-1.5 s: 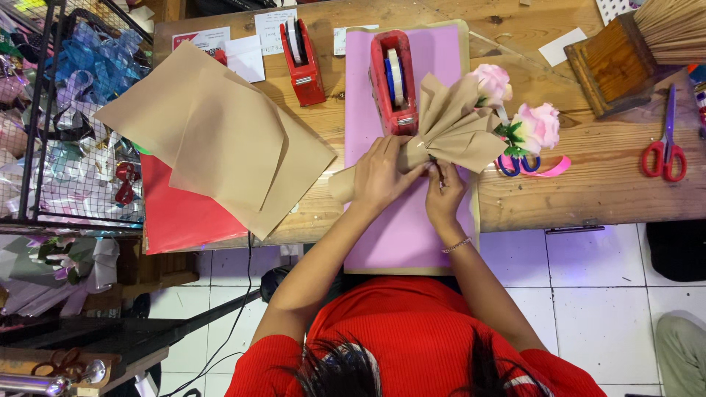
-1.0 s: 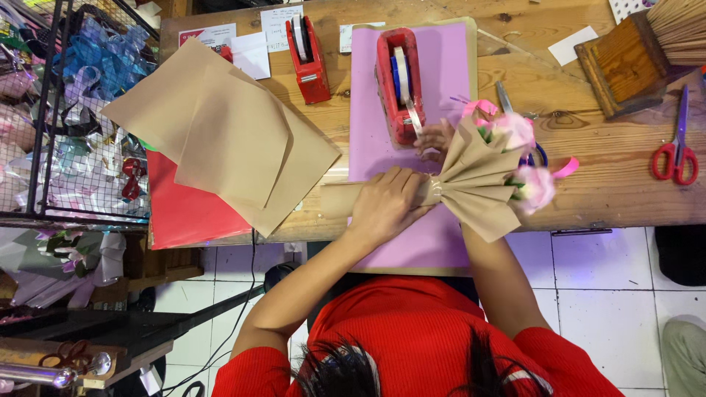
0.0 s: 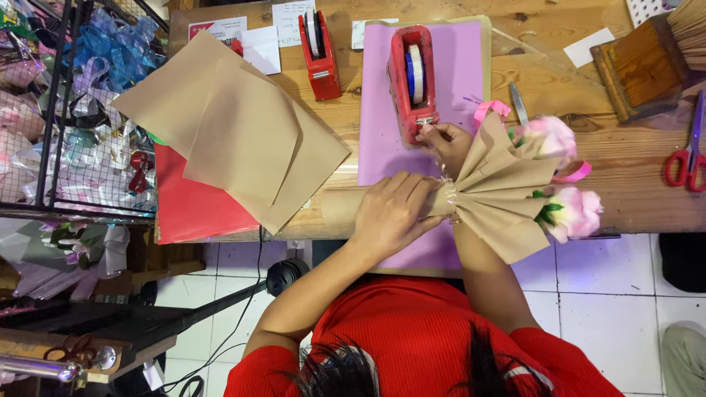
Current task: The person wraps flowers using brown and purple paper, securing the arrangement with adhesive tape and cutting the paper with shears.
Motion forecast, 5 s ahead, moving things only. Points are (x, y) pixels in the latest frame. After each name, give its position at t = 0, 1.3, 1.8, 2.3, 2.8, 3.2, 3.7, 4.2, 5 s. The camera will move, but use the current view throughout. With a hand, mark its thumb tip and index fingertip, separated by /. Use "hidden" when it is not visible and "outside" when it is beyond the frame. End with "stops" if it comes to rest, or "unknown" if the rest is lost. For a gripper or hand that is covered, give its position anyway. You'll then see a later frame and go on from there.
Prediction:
pink rose bouquet wrapped in brown paper: (480, 195) (462, 146) (457, 161) (463, 132) (468, 128) (470, 129) (482, 137) (476, 133) (473, 153)
left hand: (441, 220)/(437, 188) (429, 170)/(420, 142) (429, 184)/(423, 152) (434, 166)/(422, 132) (437, 166)/(424, 130) (444, 165)/(429, 130) (457, 189)/(443, 143) (441, 180)/(434, 143) (436, 187)/(444, 158)
right hand: (420, 126)/(422, 130) (433, 188)/(436, 193) (433, 192)/(434, 199) (410, 273)/(402, 249) (455, 167)/(461, 171) (447, 160)/(451, 160) (459, 154)/(464, 152) (450, 154)/(457, 154) (452, 189)/(456, 169)

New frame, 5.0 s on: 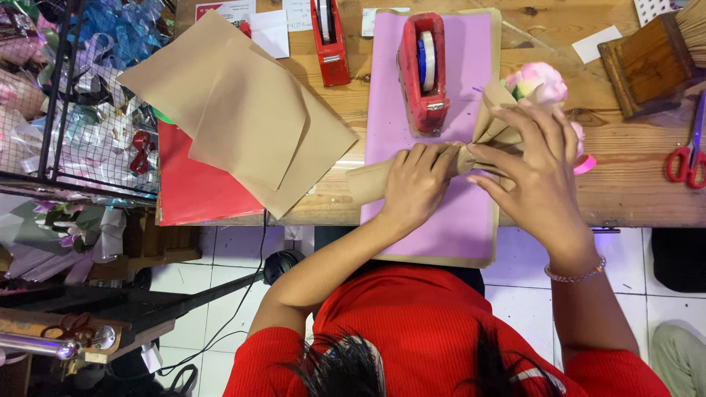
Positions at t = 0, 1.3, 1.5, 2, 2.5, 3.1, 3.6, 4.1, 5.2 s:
pink rose bouquet wrapped in brown paper: (485, 138) (447, 99) (478, 115) (452, 115) (405, 113) (512, 122) (462, 135) (463, 125) (467, 121)
left hand: (445, 174)/(455, 144) (434, 149)/(410, 129) (440, 155)/(427, 140) (434, 173)/(410, 152) (383, 176)/(368, 141) (453, 157)/(442, 135) (439, 159)/(435, 130) (426, 157)/(427, 130) (429, 155)/(429, 128)
right hand: (464, 173)/(470, 152) (437, 170)/(484, 140) (431, 152)/(451, 129) (429, 161)/(443, 134) (523, 120)/(528, 109) (441, 97)/(436, 85) (437, 97)/(430, 99) (455, 149)/(451, 146) (451, 150)/(450, 149)

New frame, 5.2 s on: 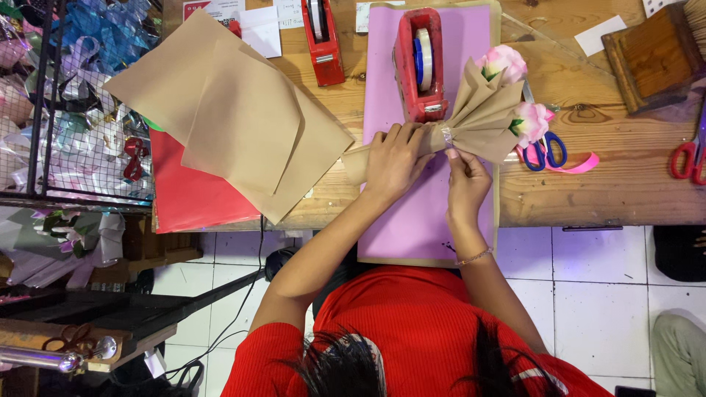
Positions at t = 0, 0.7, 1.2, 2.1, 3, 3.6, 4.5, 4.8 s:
pink rose bouquet wrapped in brown paper: (466, 124) (470, 117) (460, 131) (480, 181) (478, 165) (469, 149) (454, 132) (451, 132)
left hand: (427, 158)/(427, 131) (431, 160)/(428, 126) (423, 162)/(421, 128) (434, 209)/(433, 176) (431, 193)/(430, 162) (425, 182)/(423, 152) (416, 169)/(407, 140) (416, 169)/(410, 141)
right hand: (451, 152)/(449, 150) (455, 152)/(447, 163) (438, 153)/(436, 151) (433, 109)/(428, 122) (432, 128)/(434, 138) (466, 197)/(469, 207) (430, 166)/(436, 177) (435, 191)/(443, 230)

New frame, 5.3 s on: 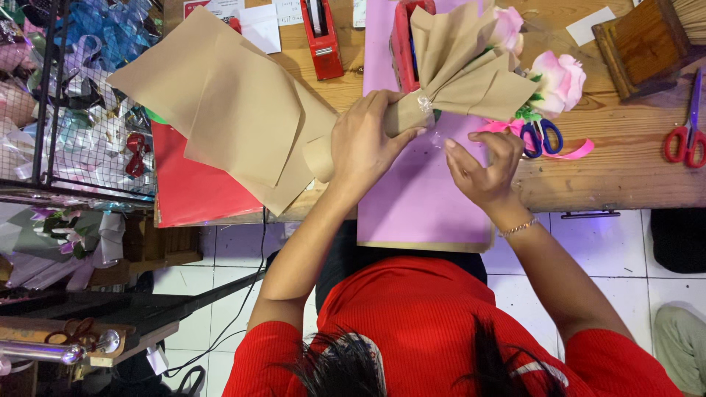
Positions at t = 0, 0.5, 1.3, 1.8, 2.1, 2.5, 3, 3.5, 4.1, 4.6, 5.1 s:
pink rose bouquet wrapped in brown paper: (452, 94) (452, 108) (444, 92) (411, 108) (422, 102) (365, 116) (368, 117) (379, 118) (377, 116) (358, 115) (321, 98)
large red tape dispenser with blue core: (406, 46) (406, 46) (406, 46) (406, 46) (406, 46) (406, 46) (445, 13) (570, 3) (578, 18) stops
blue-handled scissors: (538, 132) (538, 132) (538, 132) (538, 132) (538, 132) (538, 132) (538, 132) (538, 132) (557, 100) (609, 115) (598, 122)
pink ribbon: (516, 132) (516, 132) (516, 132) (516, 132) (516, 132) (516, 132) (516, 132) (516, 132) (519, 101) (582, 116) (601, 132)
stack of gold-edged purple paper: (425, 143) (425, 143) (425, 143) (425, 143) (425, 143) (425, 143) (425, 143) (425, 143) (425, 143) (425, 143) (437, 97)
left hand: (415, 139)/(402, 103) (419, 151)/(406, 118) (424, 152)/(401, 133) (426, 158)/(405, 141) (426, 153)/(399, 127) (407, 157)/(373, 137) (404, 159)/(378, 143) (412, 156)/(387, 135) (416, 152)/(383, 133) (398, 152)/(365, 132) (363, 132)/(327, 111)
right hand: (448, 144)/(446, 143) (441, 133)/(438, 137) (417, 124)/(533, 127) (400, 157)/(432, 110) (409, 139)/(439, 105) (415, 114)/(465, 76) (432, 58)/(457, 53) (556, 3)/(590, 4) (469, 116)/(485, 89) (553, 121)/(584, 97) (406, 245)/(401, 209)

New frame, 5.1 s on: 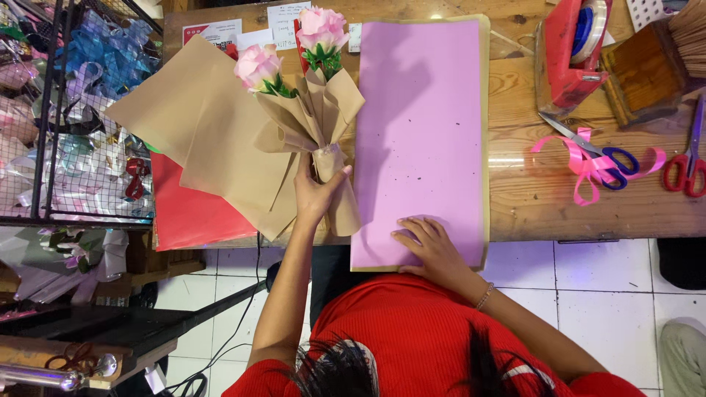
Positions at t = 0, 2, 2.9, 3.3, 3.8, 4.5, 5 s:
pink rose bouquet wrapped in brown paper: (314, 124) (252, 129) (267, 130) stops
left hand: (352, 165)/(318, 141) (281, 185)/(248, 173) (374, 193)/(359, 174) (361, 185)/(360, 178) (426, 211)/(405, 182) (319, 183)/(316, 180) (317, 186)/(317, 183)

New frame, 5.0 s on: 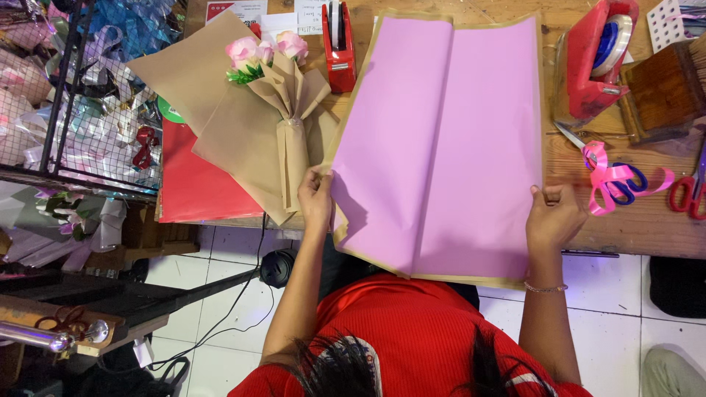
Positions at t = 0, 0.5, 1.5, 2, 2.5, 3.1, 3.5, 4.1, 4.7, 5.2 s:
stack of gold-edged purple paper: (434, 149) (410, 152) (416, 153) stops
single gold-edged purple sheet: (463, 149) (455, 150) (463, 143) (464, 138) (469, 142) (463, 150) (468, 158) (496, 162) (509, 175) (544, 189)
left hand: (330, 174)/(331, 171) (337, 178)/(332, 169) (416, 266)/(433, 222) (399, 254)/(425, 219) (351, 225)/(362, 213) (364, 219)/(385, 256) (354, 203)/(356, 218) (490, 272)/(469, 265) (365, 218)/(361, 216) (358, 234)/(359, 231)
right hand: (532, 188)/(545, 192) (497, 171)/(498, 173) (565, 129)/(572, 136) (588, 120)/(593, 127) (617, 127)/(622, 134) (588, 172)/(593, 174) (596, 186)/(594, 188) (567, 193)/(554, 193) (555, 175)/(561, 174) (607, 187)/(622, 183)

